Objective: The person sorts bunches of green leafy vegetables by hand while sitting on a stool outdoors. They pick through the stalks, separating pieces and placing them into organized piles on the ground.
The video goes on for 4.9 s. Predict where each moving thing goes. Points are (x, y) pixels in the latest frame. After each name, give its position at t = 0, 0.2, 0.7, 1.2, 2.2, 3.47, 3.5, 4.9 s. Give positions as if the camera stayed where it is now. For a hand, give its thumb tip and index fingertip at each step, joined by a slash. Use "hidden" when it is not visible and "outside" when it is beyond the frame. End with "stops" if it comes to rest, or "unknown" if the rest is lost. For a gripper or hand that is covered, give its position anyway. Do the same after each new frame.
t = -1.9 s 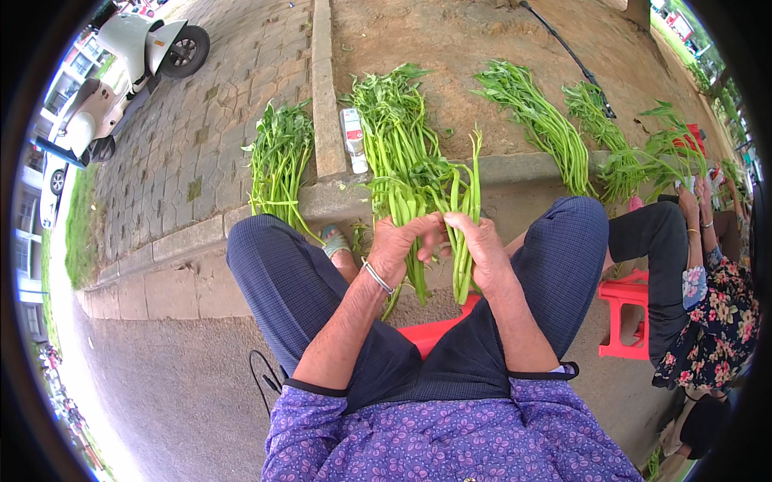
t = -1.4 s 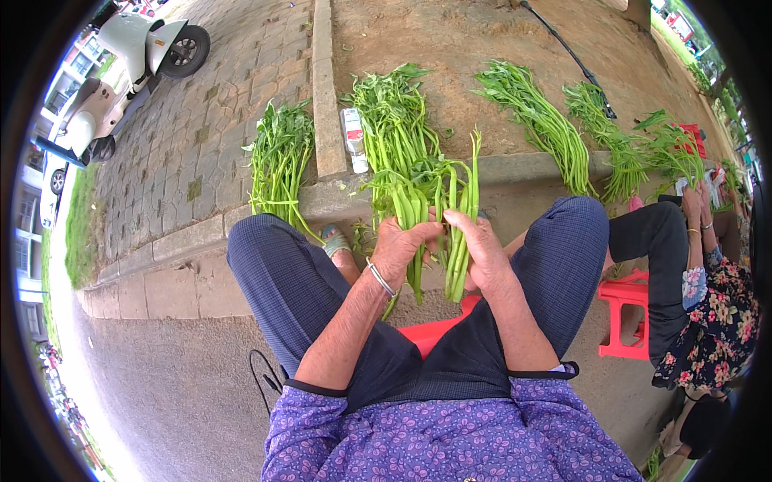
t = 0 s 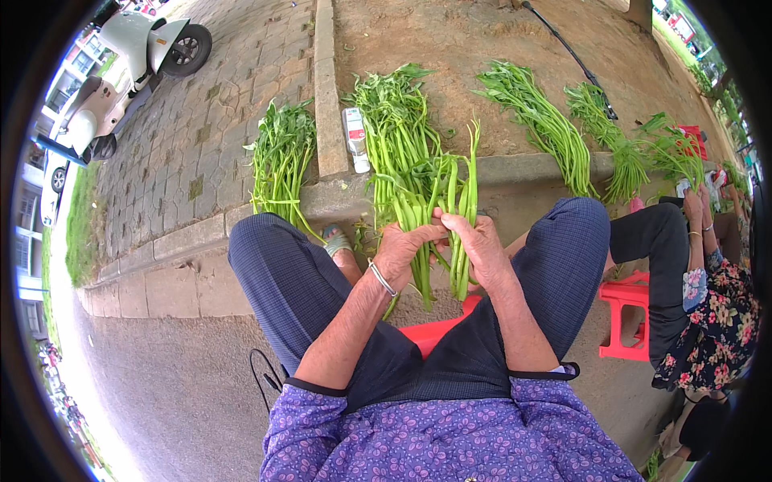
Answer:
large bunch of green water spinach stalks: (414, 217) (414, 217) (394, 214) (415, 217) (419, 216) (366, 214) (366, 213) (417, 217)
small bunch of green water spinach stalks: (461, 211) (460, 211) (474, 211) (463, 211) (461, 214) (508, 211) (506, 211) (453, 215)
left hand: (441, 225)/(441, 220) (440, 225)/(440, 218) (415, 212)/(418, 204) (439, 239)/(445, 224) (447, 229)/(447, 225) (361, 183)/(374, 176) (366, 184)/(377, 178) (446, 232)/(445, 223)
right hand: (449, 217)/(433, 217) (447, 218)/(432, 220) (460, 207)/(444, 211) (444, 219)/(437, 221) (448, 211)/(434, 224) (502, 191)/(485, 197) (501, 192)/(482, 198) (450, 206)/(433, 227)

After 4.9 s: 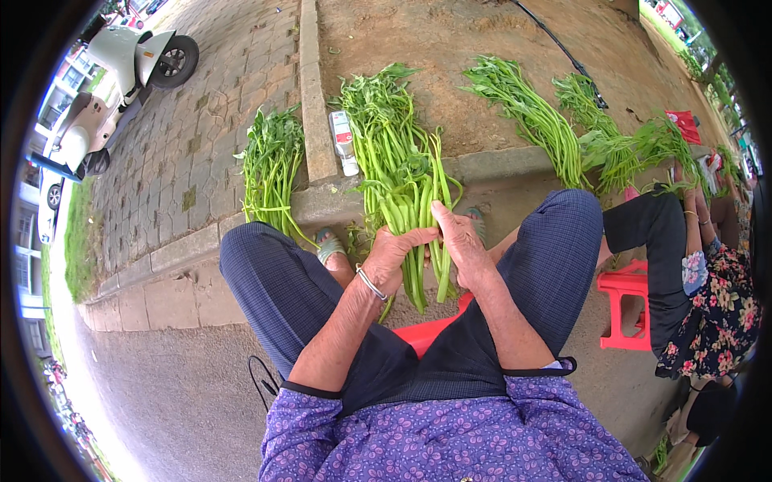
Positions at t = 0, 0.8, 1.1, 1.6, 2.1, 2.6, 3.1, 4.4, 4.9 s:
large bunch of green water spinach stalks: (404, 217) (391, 209) (401, 210) (403, 213) (388, 211) (399, 210) (406, 214) (392, 211) (399, 213)
small bunch of green water spinach stalks: (440, 213) (473, 203) (459, 203) (459, 204) (477, 203) (465, 210) (448, 212) (459, 207) (440, 209)
left hand: (433, 231)/(433, 222) (413, 216)/(413, 211) (425, 227)/(422, 215) (428, 229)/(426, 221) (405, 207)/(408, 208) (423, 219)/(424, 217) (435, 230)/(436, 218) (415, 219)/(414, 216) (431, 226)/(429, 223)
right hand: (437, 205)/(421, 226) (468, 191)/(450, 209) (454, 194)/(438, 220) (451, 204)/(441, 218) (472, 196)/(459, 198) (458, 202)/(447, 205) (444, 204)/(433, 214) (451, 205)/(438, 208) (431, 212)/(430, 225)

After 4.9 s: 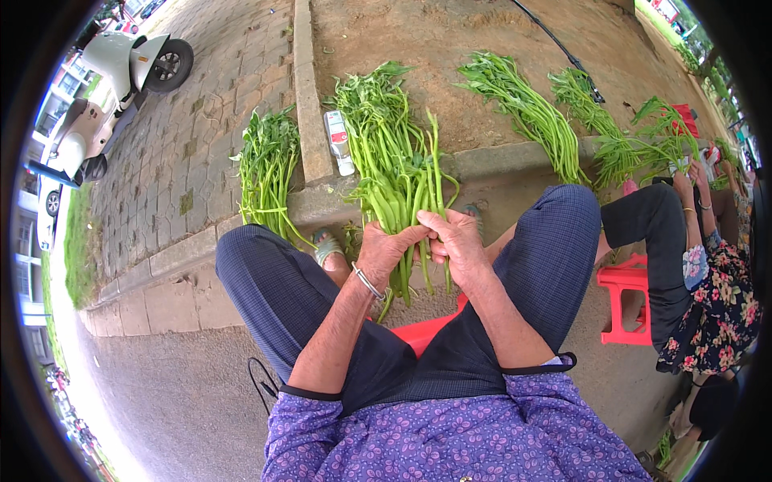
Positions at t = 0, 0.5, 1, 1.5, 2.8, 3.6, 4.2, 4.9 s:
large bunch of green water spinach stalks: (394, 212) (383, 212) (382, 210) (380, 209) (376, 213) (387, 204) (395, 205) (400, 220)
small bunch of green water spinach stalks: (435, 207) (489, 187) (492, 188) (490, 186) (461, 219) (465, 215) (467, 214) (490, 199)
left hand: (427, 225)/(425, 222) (398, 211)/(405, 212) (398, 207)/(401, 206) (398, 208)/(398, 204) (394, 207)/(393, 203) (416, 221)/(413, 220) (414, 234)/(407, 229) (425, 238)/(424, 233)
right hand: (426, 211)/(426, 223) (488, 174)/(469, 174) (495, 177)/(474, 175) (497, 176)/(473, 178) (465, 221)/(451, 247) (462, 217)/(450, 238) (464, 217)/(452, 236) (485, 199)/(473, 219)

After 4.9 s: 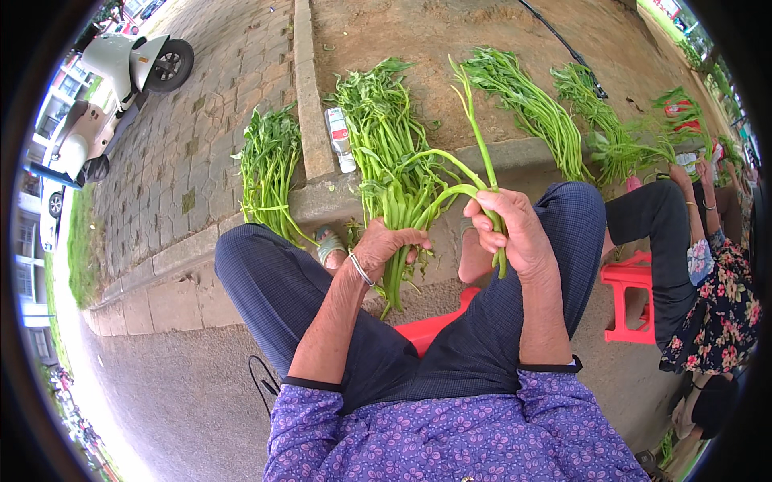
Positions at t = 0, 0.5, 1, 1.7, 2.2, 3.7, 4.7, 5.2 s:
large bunch of green water spinach stalks: (401, 217) (401, 216) (400, 215) (399, 214) (379, 211) (377, 225) (399, 217) (413, 228)
small bunch of green water spinach stalks: (491, 195) (506, 190) (514, 188) (518, 185) (519, 184) (492, 189) (502, 178) (540, 150)
left hand: (426, 234)/(425, 229) (428, 237)/(426, 232) (426, 236)/(423, 232) (421, 234)/(420, 232) (396, 216)/(396, 221) (394, 210)/(390, 216) (423, 222)/(424, 220) (438, 249)/(436, 241)
right hand: (486, 194)/(474, 215) (500, 183)/(487, 201) (508, 179)/(493, 194) (514, 175)/(498, 189) (513, 178)/(498, 193) (487, 191)/(470, 202) (501, 178)/(485, 193) (542, 139)/(525, 143)

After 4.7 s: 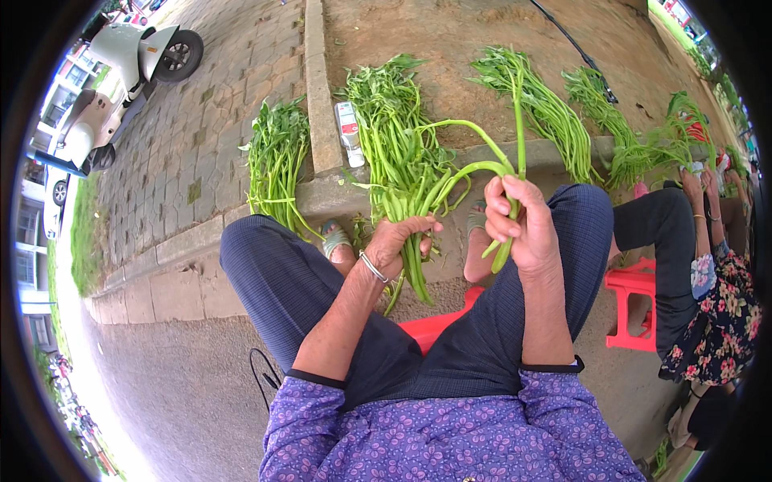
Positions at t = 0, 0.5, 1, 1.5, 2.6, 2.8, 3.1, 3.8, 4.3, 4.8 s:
large bunch of green water spinach stalks: (408, 213) (422, 225) (418, 220) (418, 222) (399, 213) (391, 207) (376, 199) (375, 197) (373, 200) (357, 202)
small bunch of green water spinach stalks: (514, 178) (551, 152) (558, 125) (570, 126) (563, 135) (534, 151) (525, 168) (481, 171) (459, 168) (463, 173)
left hand: (431, 220)/(433, 218) (446, 247)/(444, 239) (438, 240)/(437, 235) (435, 245)/(433, 245) (418, 214)/(419, 218) (403, 197)/(413, 205) (372, 180)/(393, 186) (360, 179)/(386, 188) (353, 184)/(380, 195) (347, 171)/(366, 177)
right hand: (513, 178)/(496, 192) (554, 141)/(537, 145) (557, 110)/(540, 114) (571, 109)/(554, 111) (564, 126)/(545, 130) (530, 140)/(513, 142) (518, 143)/(515, 146) (460, 164)/(457, 163) (435, 174)/(433, 172) (439, 178)/(441, 183)

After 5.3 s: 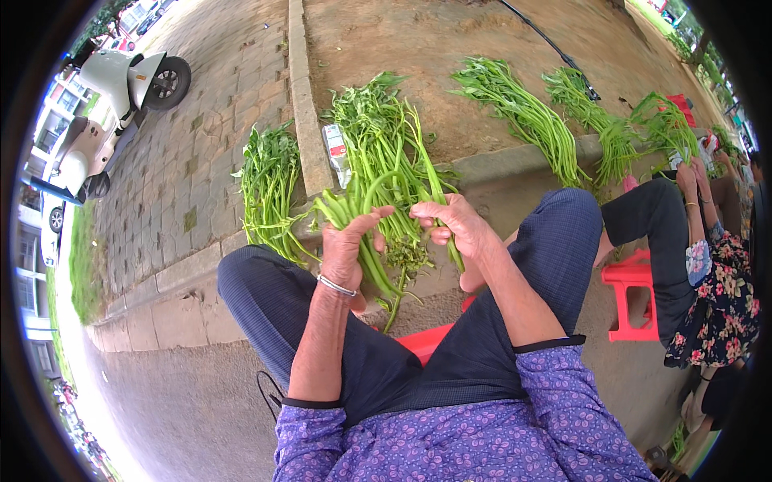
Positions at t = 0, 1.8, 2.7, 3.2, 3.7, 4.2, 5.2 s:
large bunch of green water spinach stalks: (357, 225) (351, 227) (354, 227) (359, 222) (378, 224) (325, 230) (377, 232)
small bunch of green water spinach stalks: (438, 196) (479, 193) (455, 197) (436, 204) (421, 208) (493, 189) (422, 218)
left hand: (375, 215)/(376, 210) (356, 206)/(370, 206) (363, 209)/(373, 208) (378, 213)/(387, 211) (392, 218)/(403, 218) (316, 197)/(328, 194) (396, 220)/(400, 226)
right hand: (417, 207)/(420, 213) (454, 186)/(455, 191) (446, 191)/(434, 192) (413, 212)/(407, 210) (402, 225)/(398, 226) (487, 169)/(479, 164) (405, 236)/(405, 234)

